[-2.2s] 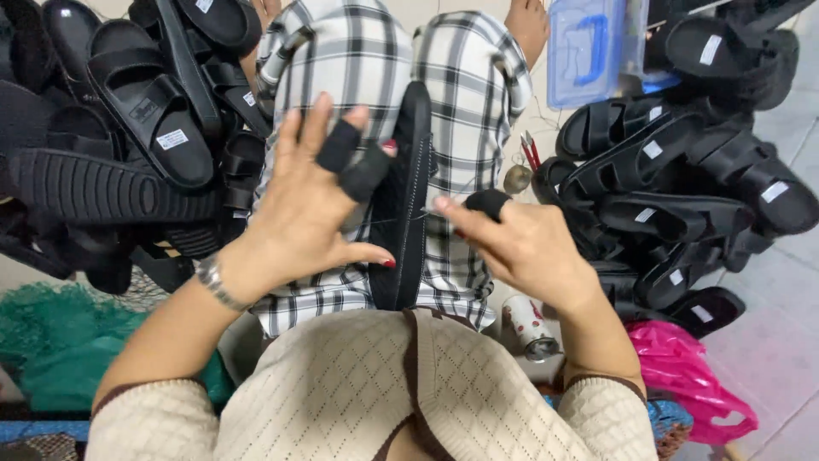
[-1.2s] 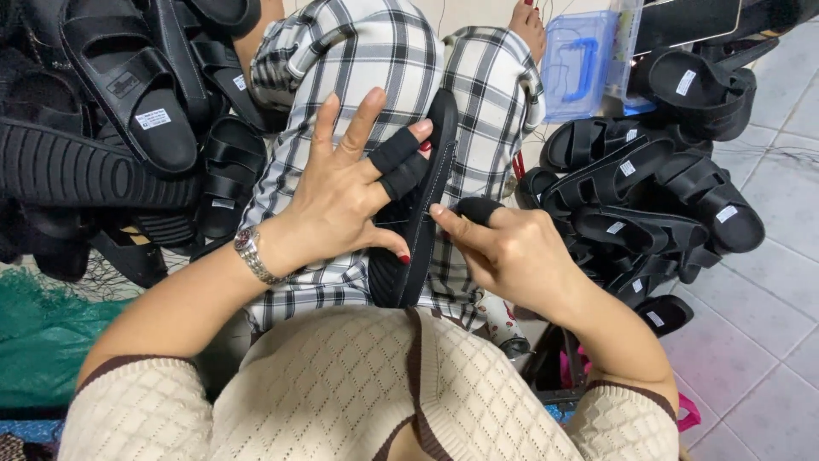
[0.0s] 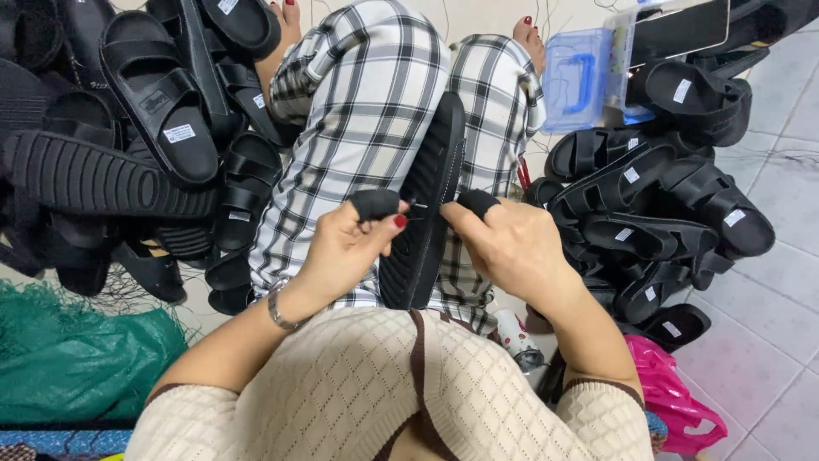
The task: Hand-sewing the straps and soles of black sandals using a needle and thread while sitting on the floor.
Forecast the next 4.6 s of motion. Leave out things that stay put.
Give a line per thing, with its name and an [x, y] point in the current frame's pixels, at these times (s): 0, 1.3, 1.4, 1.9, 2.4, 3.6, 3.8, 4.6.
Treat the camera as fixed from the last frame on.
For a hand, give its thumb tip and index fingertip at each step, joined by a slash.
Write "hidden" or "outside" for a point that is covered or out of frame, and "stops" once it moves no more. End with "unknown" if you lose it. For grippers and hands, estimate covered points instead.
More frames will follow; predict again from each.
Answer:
sewing awl with wooden handle: [458, 210] [593, 227] [703, 212] [503, 228] [485, 196] [475, 214] [464, 210] [464, 215]
thin sewing thread: [416, 215] [425, 196] [446, 202] [440, 219] [431, 210] hidden hidden [426, 218]
left hand: [405, 220]/[408, 205] [295, 174]/[263, 180] [220, 140]/[196, 120] [389, 252]/[419, 241] [406, 249]/[371, 273] [420, 239]/[441, 138] [424, 238]/[433, 149] [409, 218]/[413, 194]
right hand: [467, 218]/[447, 207] [592, 196]/[596, 173] [701, 172]/[724, 162] [457, 235]/[458, 241] [452, 179]/[452, 186] [487, 239]/[454, 194] [479, 236]/[448, 196] [467, 222]/[467, 216]

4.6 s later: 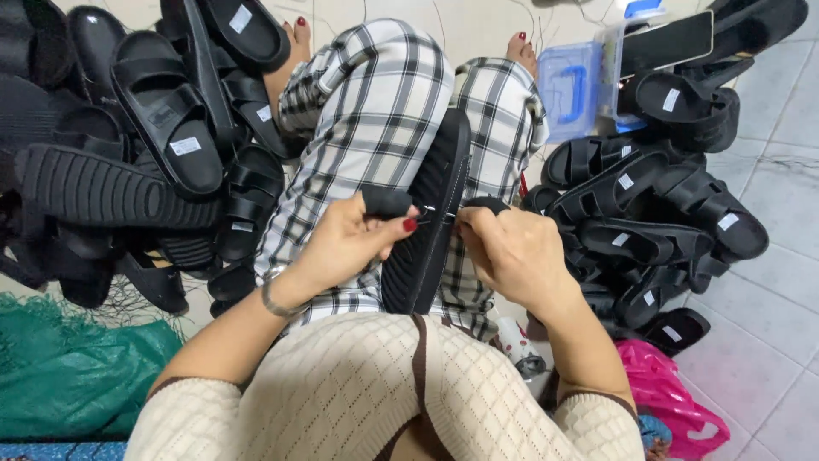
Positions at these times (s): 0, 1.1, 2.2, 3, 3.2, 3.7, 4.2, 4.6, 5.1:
sewing awl with wooden handle: [463, 218] [526, 249] [514, 212] [485, 212] [486, 210] [476, 211] [470, 203] [468, 200] [519, 241]
thin sewing thread: [426, 220] [428, 209] hidden [408, 205] [416, 204] [418, 202] [421, 200] [432, 200] [425, 203]
left hand: [410, 220]/[413, 197] [442, 237]/[429, 169] [425, 242]/[427, 231] [316, 151]/[287, 75] [410, 236]/[424, 126] [422, 238]/[446, 135] [408, 199]/[390, 190] [422, 217]/[422, 195] [424, 236]/[397, 158]
right hand: [466, 225]/[466, 218] [507, 274]/[499, 268] [499, 217]/[489, 229] [488, 222]/[462, 193] [489, 222]/[460, 195] [489, 231]/[456, 191] [466, 204]/[469, 189] [470, 200]/[465, 191] [477, 245]/[487, 205]

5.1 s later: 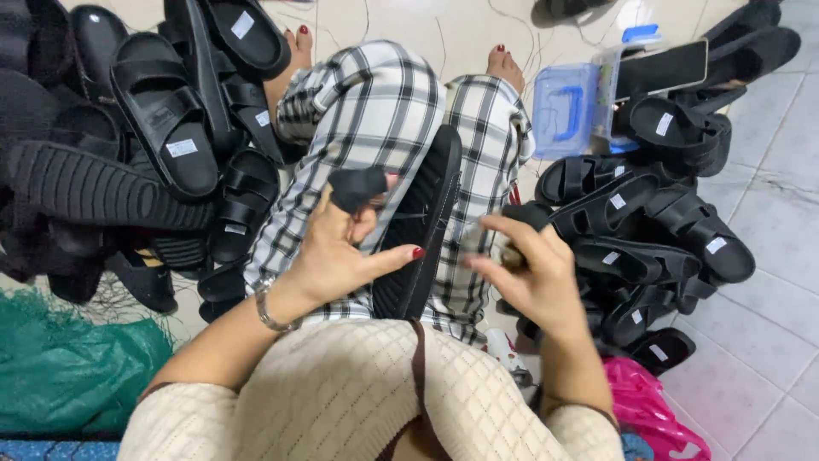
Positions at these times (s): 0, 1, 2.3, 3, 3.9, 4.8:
black sandal with ribbed sole: [418, 223] [414, 231] [416, 230] [426, 189] [422, 209] [420, 207]
sewing awl with wooden handle: [509, 256] [490, 260] [504, 205] hidden [489, 228] [466, 226]
thin sewing thread: [417, 219] [416, 221] [441, 220] hidden [412, 220] hidden
left hand: [417, 252]/[390, 176] [418, 239]/[408, 202] [411, 259]/[373, 272] [412, 273]/[402, 220] [413, 248]/[440, 141] [429, 240]/[443, 159]
right hand: [469, 260]/[477, 221] [494, 251]/[468, 227] [482, 181]/[474, 192] [426, 172]/[474, 110] [486, 240]/[459, 209] [475, 242]/[447, 208]

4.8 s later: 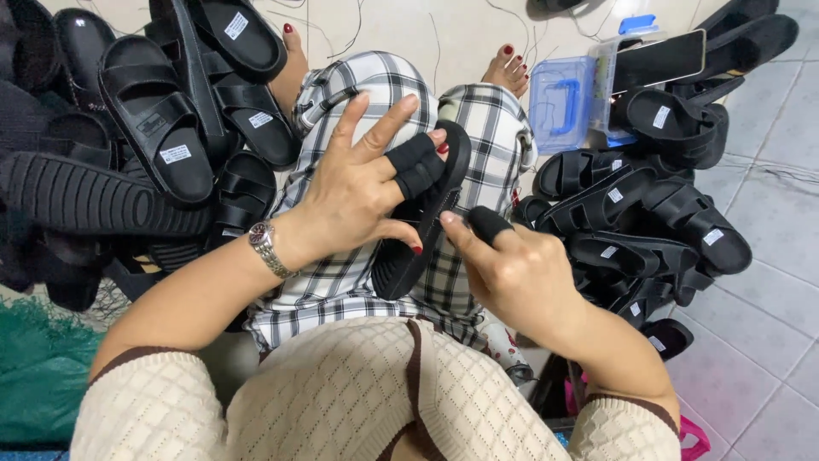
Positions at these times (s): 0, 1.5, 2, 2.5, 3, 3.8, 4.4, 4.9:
sewing awl with wooden handle: [468, 232] [494, 265] [485, 273] [593, 259] [535, 233] [496, 233] [489, 239] [475, 227]
thin sewing thread: hidden [423, 218] [419, 222] [422, 211] [451, 228] [404, 220] [415, 218] [423, 217]
left hand: [430, 247]/[445, 160] [429, 256]/[422, 194] [412, 233]/[410, 199] [320, 187]/[300, 196] [436, 234]/[380, 228] [382, 228]/[371, 109] [425, 246]/[444, 164] [416, 221]/[389, 197]
right hand: [478, 248]/[449, 214] [458, 258]/[457, 258] [491, 264]/[482, 239] [561, 250]/[574, 212] [501, 224]/[491, 236] [489, 241]/[464, 214] [496, 255]/[459, 212] [469, 229]/[476, 212]

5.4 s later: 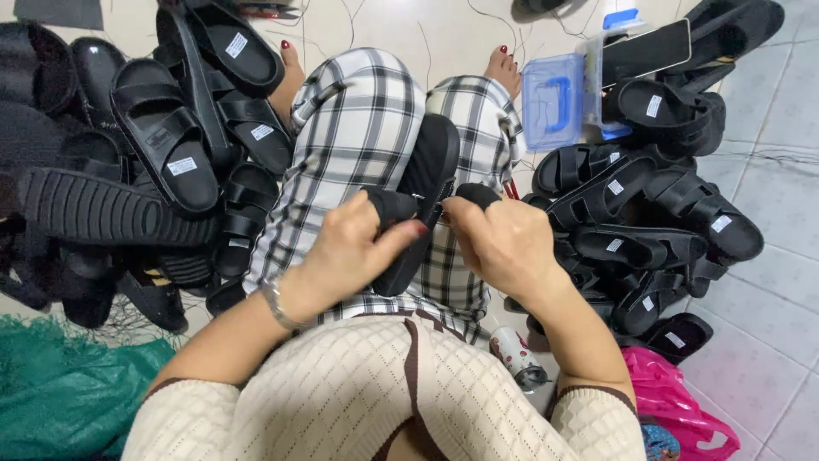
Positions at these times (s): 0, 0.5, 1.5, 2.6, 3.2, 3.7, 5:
sewing awl with wooden handle: [456, 211] [526, 256] [482, 237] [485, 206] [486, 203] [478, 211] [527, 268]
thin sewing thread: [424, 205] [409, 198] [436, 212] [403, 199] [408, 198] hidden [412, 206]
left hand: [420, 229]/[415, 208] [404, 230]/[373, 165] [402, 227]/[388, 209] [307, 147]/[279, 89] [411, 229]/[434, 131] [428, 227]/[439, 147] [414, 229]/[390, 159]
right hand: [459, 215]/[448, 201] [483, 248]/[512, 214] [459, 243]/[458, 178] [482, 220]/[455, 187] [482, 218]/[453, 189] [486, 226]/[453, 187] [500, 274]/[501, 226]

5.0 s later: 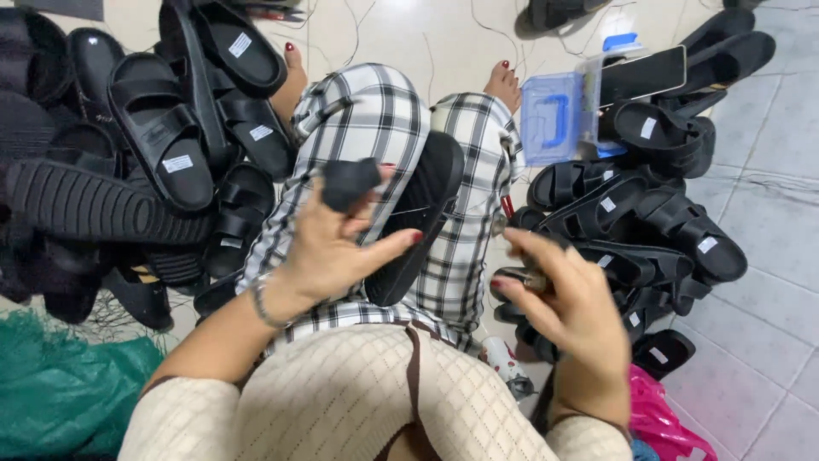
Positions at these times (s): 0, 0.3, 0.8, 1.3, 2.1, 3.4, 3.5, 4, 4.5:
sewing awl with wooden handle: [527, 275] [491, 231] [509, 238] [625, 235] [514, 202] [475, 209] stops
thin sewing thread: [412, 211] [442, 212] [459, 218] [415, 201] [450, 207] hidden hidden [434, 204] [424, 209]
left hand: [414, 235]/[390, 165] [421, 238]/[413, 171] [429, 235]/[417, 177] [214, 145]/[193, 132] [411, 251]/[365, 270] [425, 228]/[429, 158] [422, 227]/[436, 151] [411, 220]/[422, 198] [408, 219]/[417, 204]
right hand: [500, 281]/[501, 233] [465, 211]/[466, 198] [486, 228]/[479, 225] [615, 213]/[628, 171] [483, 179]/[476, 189] [481, 227]/[455, 193] [476, 222]/[453, 186] [466, 212]/[468, 203] [475, 216]/[461, 197]

